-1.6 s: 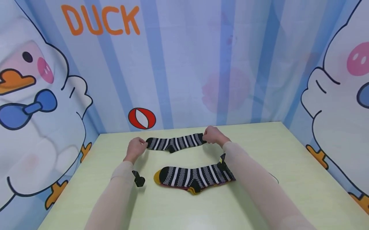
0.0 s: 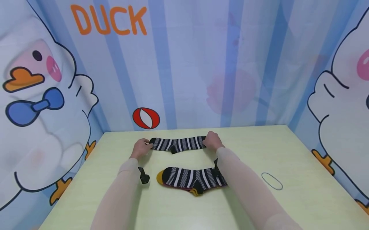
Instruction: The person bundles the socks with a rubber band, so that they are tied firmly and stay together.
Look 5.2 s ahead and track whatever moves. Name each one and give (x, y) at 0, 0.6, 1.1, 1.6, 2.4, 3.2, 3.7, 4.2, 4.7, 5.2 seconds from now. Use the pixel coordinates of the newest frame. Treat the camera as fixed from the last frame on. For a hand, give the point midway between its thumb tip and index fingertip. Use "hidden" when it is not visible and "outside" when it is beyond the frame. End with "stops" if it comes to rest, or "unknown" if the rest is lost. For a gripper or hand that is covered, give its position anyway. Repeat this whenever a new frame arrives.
black and white striped sock: (178, 144) (178, 146) (177, 147) (178, 148) (181, 150) (185, 154) (193, 157) (197, 158) (202, 175) (202, 176)
left hand: (153, 142) (152, 142) (151, 137) (156, 140) (157, 137) (160, 140) (165, 145) (167, 146) (175, 156) (174, 162)
right hand: (204, 140) (204, 139) (202, 139) (202, 141) (203, 140) (208, 138) (216, 142) (226, 142) (231, 151) (231, 156)

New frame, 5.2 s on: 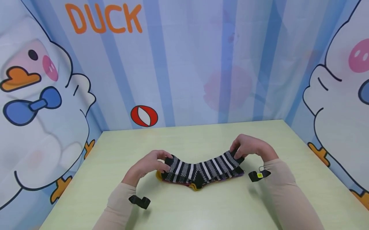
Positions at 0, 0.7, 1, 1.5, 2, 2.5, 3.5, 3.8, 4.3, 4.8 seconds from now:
left hand: (172, 159) (171, 163) (171, 165) (171, 167) (171, 165) (170, 166) (172, 165) stops
right hand: (228, 152) (228, 157) stops

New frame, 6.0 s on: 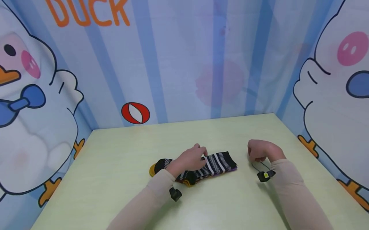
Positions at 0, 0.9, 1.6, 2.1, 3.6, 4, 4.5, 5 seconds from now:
black and white striped sock: (208, 165) (190, 166) (192, 166) (189, 166) stops
stack of socks with yellow toe: (192, 177) (186, 169) (190, 171) (186, 170) stops
thin blue rubber band: (260, 166) (258, 171) (257, 170) (261, 166) (265, 121) (267, 122) (277, 119) (270, 119)
left hand: (203, 156) (221, 165) (229, 163) (219, 164) stops
right hand: (249, 154) (249, 157) (248, 158) (247, 152) (265, 116) (267, 114) (274, 111) (263, 113)

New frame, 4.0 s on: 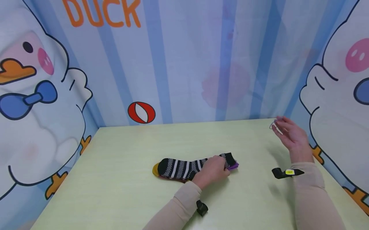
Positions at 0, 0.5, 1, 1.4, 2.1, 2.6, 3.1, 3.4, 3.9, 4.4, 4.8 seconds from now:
thin blue rubber band: (273, 125) (282, 123) (276, 123) (264, 135) (237, 148) (226, 153) (217, 152) (217, 154) (217, 158) (218, 162) (219, 163)
left hand: (221, 167) (221, 167) (220, 166) (219, 165) (216, 163) (216, 164) (217, 162) (216, 163) (214, 158) (213, 159) (214, 162)
right hand: (272, 118) (280, 114) (268, 116) (254, 127) (230, 142) (219, 149) (212, 149) (211, 150) (212, 153) (213, 156) (214, 153)

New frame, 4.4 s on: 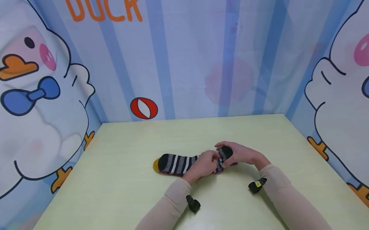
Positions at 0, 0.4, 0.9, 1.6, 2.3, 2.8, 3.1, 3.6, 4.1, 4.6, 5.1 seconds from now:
left hand: (216, 155) (217, 158) (216, 156) (217, 159) (214, 154) (213, 152) (214, 154) (214, 158) (212, 157) (209, 147) (214, 150)
right hand: (216, 152) (217, 149) (220, 151) (218, 147) (217, 145) (213, 140) (212, 143) (213, 145) (219, 154) (216, 158) (216, 156)

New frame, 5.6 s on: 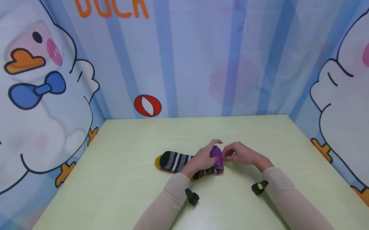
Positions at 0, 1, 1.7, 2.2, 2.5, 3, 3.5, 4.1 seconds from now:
thin blue rubber band: (223, 158) (226, 157) (231, 145) (229, 142) (223, 145) (218, 153) stops
left hand: (216, 148) (216, 151) (216, 152) (217, 153) (215, 150) (211, 146) stops
right hand: (219, 156) (227, 151) (243, 130) (230, 121) (213, 141) (210, 150) (210, 148) (213, 147)

